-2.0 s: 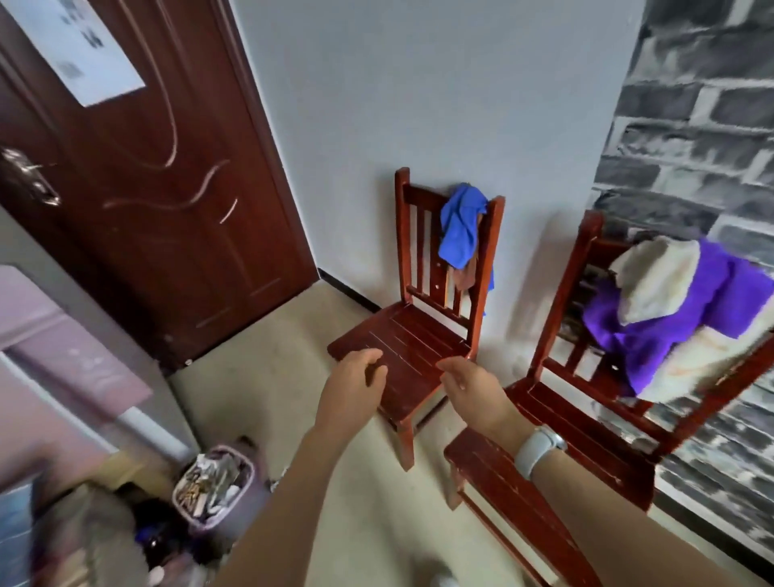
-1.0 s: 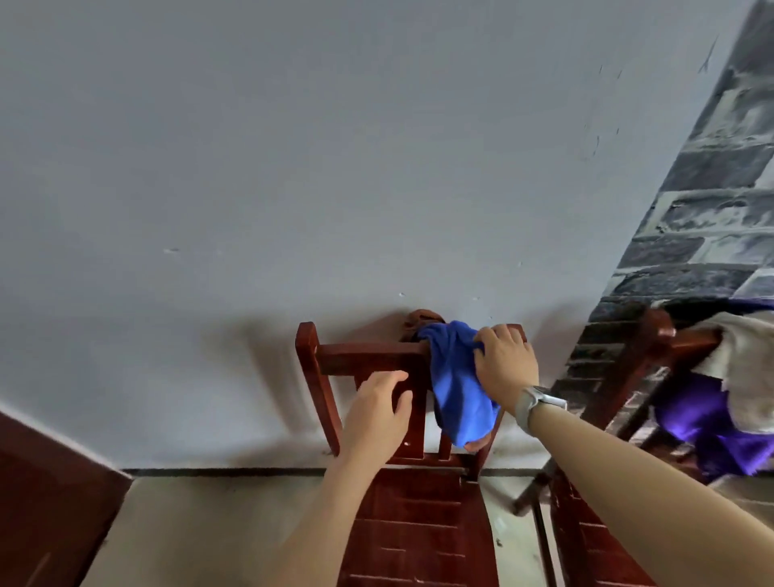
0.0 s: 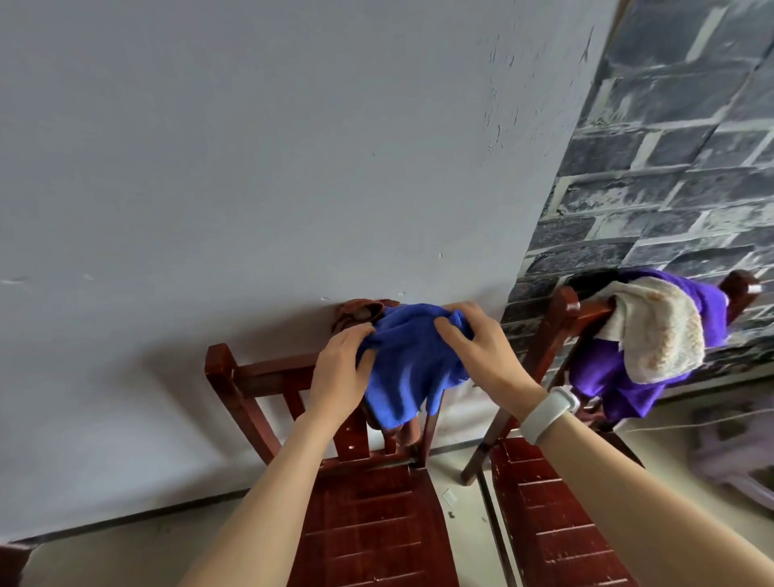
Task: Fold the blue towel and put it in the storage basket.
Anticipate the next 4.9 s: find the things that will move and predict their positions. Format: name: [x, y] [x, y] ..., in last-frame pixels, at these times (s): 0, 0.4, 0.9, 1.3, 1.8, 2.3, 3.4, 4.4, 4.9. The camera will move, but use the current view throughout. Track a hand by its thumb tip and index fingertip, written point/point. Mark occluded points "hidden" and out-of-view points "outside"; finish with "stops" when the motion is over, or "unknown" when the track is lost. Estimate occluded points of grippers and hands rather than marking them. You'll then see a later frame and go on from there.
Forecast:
blue towel: [411, 359] [448, 398] [503, 361] [514, 380] [592, 426] [535, 505] [423, 554] outside outside
left hand: [371, 349]/[375, 327] [375, 340]/[362, 305] [389, 354]/[375, 320] [418, 362]/[408, 334] [530, 371]/[495, 352] [459, 428]/[478, 423] [333, 559]/[336, 557] outside outside
right hand: [437, 318]/[429, 322] [495, 337]/[490, 352] [540, 327]/[535, 337] [540, 330]/[543, 336] [596, 348]/[592, 341] [589, 488]/[577, 480] [518, 503]/[513, 512] outside outside

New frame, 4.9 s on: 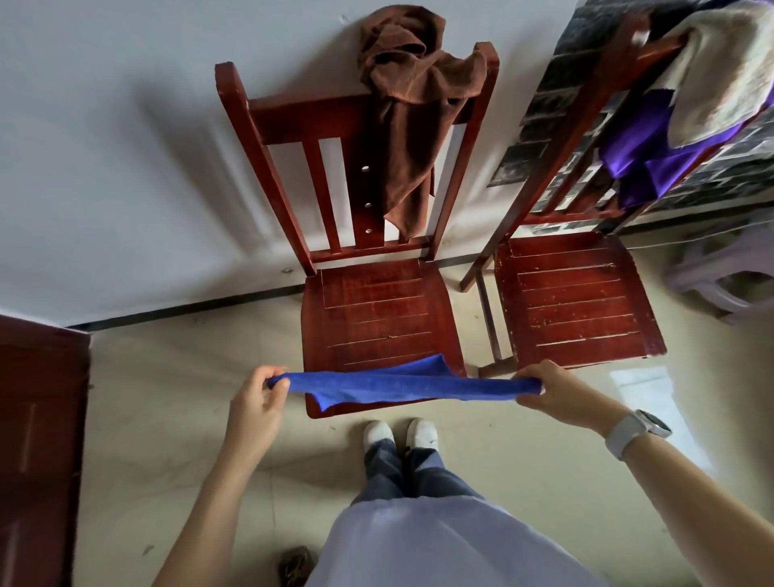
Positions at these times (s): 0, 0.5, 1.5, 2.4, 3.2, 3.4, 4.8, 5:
blue towel: [393, 385] [383, 345] [376, 328] [375, 335] [377, 332] [377, 331] [399, 302] [400, 299]
left hand: [282, 383]/[283, 378] [288, 311]/[289, 309] [326, 382]/[313, 389] [320, 411]/[321, 413] [309, 403]/[307, 407] [304, 397]/[303, 397] [290, 315]/[288, 309] [289, 315]/[283, 312]
right hand: [518, 395]/[508, 389] [491, 300]/[479, 295] [445, 353]/[449, 356] [440, 391]/[439, 391] [455, 379]/[454, 379] [458, 375]/[457, 372] [520, 266]/[516, 260] [522, 268]/[518, 264]

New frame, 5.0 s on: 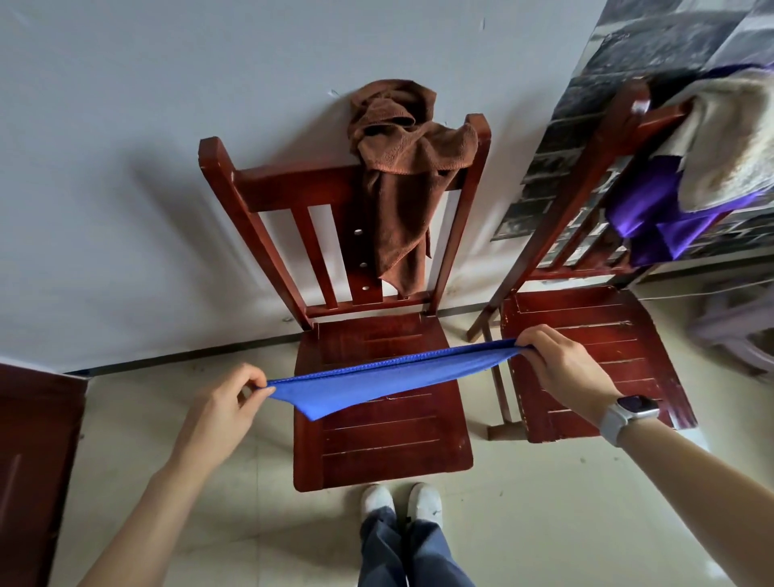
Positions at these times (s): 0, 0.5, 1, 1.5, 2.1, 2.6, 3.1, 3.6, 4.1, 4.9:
blue towel: [387, 378] [402, 378] [395, 388] [383, 438] [375, 387] [378, 397] [379, 409] stops
left hand: [266, 393]/[258, 391] [289, 384]/[283, 379] [255, 395]/[263, 384] [250, 410]/[257, 403] [282, 336]/[286, 331] [291, 367]/[293, 361] [300, 446]/[302, 447] [298, 469]/[305, 465] [359, 419]/[355, 398] [341, 436]/[326, 415]
right hand: [524, 345]/[519, 340] [560, 332]/[549, 323] [541, 366]/[532, 357] [522, 378]/[510, 379] [458, 327]/[451, 325] [456, 348]/[452, 345] [477, 433]/[463, 425] [471, 444]/[468, 440] [393, 415]/[385, 396] [450, 419]/[461, 398]

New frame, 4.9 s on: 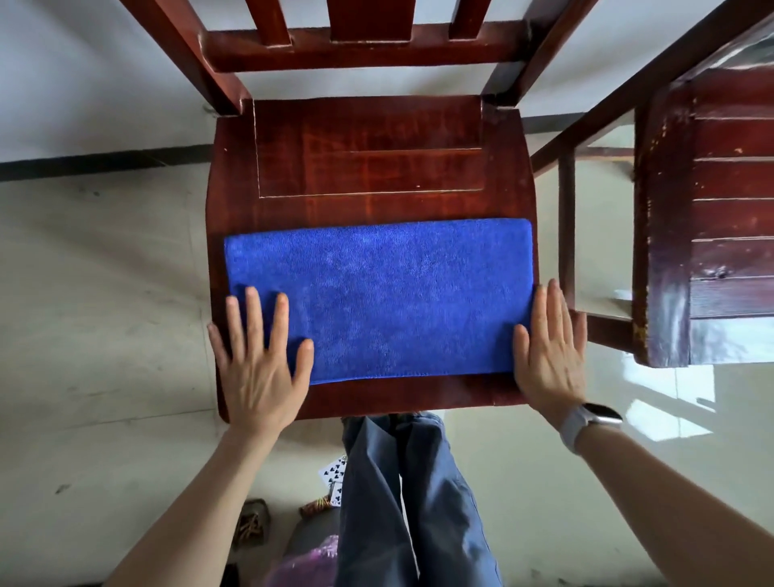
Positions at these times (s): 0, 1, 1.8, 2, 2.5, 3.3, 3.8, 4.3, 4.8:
blue towel: [385, 299] [383, 300] [294, 308] [293, 313] [294, 304] [294, 304] [302, 305] [340, 322] outside
left hand: [306, 339]/[278, 297] [288, 338]/[276, 304] [230, 358]/[245, 367] [235, 369]/[247, 370] [289, 344]/[263, 302] [250, 303]/[214, 274] [247, 309]/[251, 322] [267, 311]/[260, 300] outside
right hand: [518, 323]/[538, 284] [511, 282]/[485, 268] [286, 220]/[296, 211] [284, 228]/[294, 212] [346, 350]/[329, 302] [352, 291]/[351, 244] [358, 298]/[378, 292] [402, 323]/[408, 312] outside

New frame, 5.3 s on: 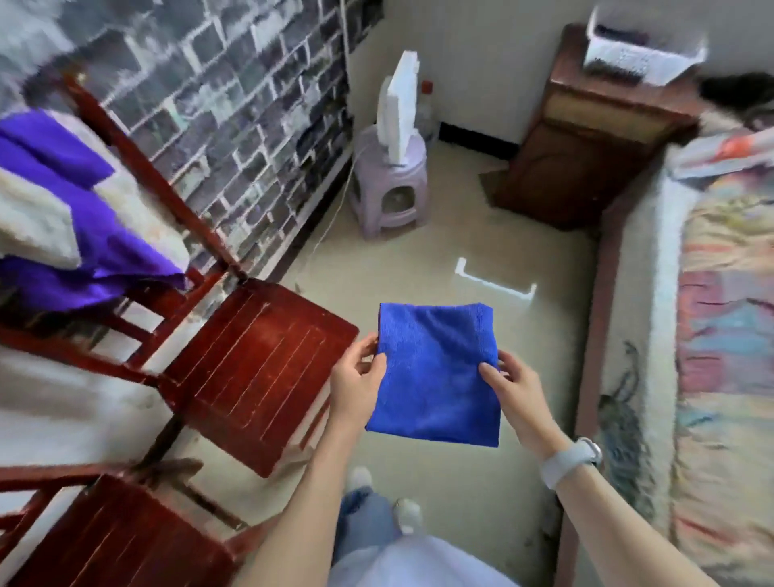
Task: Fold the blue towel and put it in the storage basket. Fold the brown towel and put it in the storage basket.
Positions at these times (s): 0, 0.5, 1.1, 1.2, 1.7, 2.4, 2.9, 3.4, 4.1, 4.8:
blue towel: [435, 373] [553, 158] [679, 29] [693, 17] outside [620, 44] [606, 63] [606, 63] hidden hidden
left hand: [382, 356]/[384, 334] [507, 144]/[516, 127] [640, 18]/[647, 7] [655, 7]/outside outside [614, 40]/[616, 27] [611, 47]/[601, 42] outside [533, 28]/[507, 32] [102, 564]/outside
right hand: [480, 365]/[472, 353] [589, 165]/[589, 150] [710, 33]/[719, 17] [722, 20]/[731, 3] outside [643, 45]/[642, 32] [624, 53]/[622, 54] outside outside/[535, 8] [161, 345]/[150, 388]

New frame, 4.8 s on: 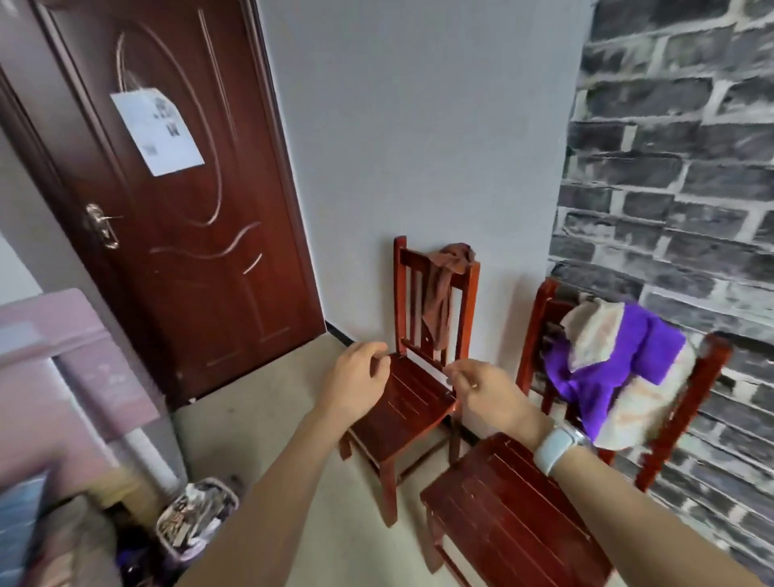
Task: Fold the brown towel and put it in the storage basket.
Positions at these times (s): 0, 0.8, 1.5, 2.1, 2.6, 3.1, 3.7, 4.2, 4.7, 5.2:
brown towel: [444, 284] [442, 274] [456, 282] [432, 351] [462, 335] [438, 339] [430, 315] [418, 325] [412, 326] [367, 284]
left hand: [384, 354]/[384, 342] [406, 251]/[410, 247] [438, 259]/[443, 247] [436, 275]/[439, 277] [444, 285]/[441, 303] [416, 286]/[427, 279] [402, 250]/[409, 253] [394, 260]/[395, 255] [389, 262]/[392, 252] [384, 253]/[388, 245]
right hand: [451, 372]/[438, 371] [438, 265]/[446, 252] [461, 260]/[457, 253] [485, 334]/[485, 336] [513, 322]/[521, 322] [494, 326]/[489, 316] [478, 304]/[484, 297] [494, 326]/[500, 329] [477, 338]/[479, 336] [421, 329]/[428, 329]

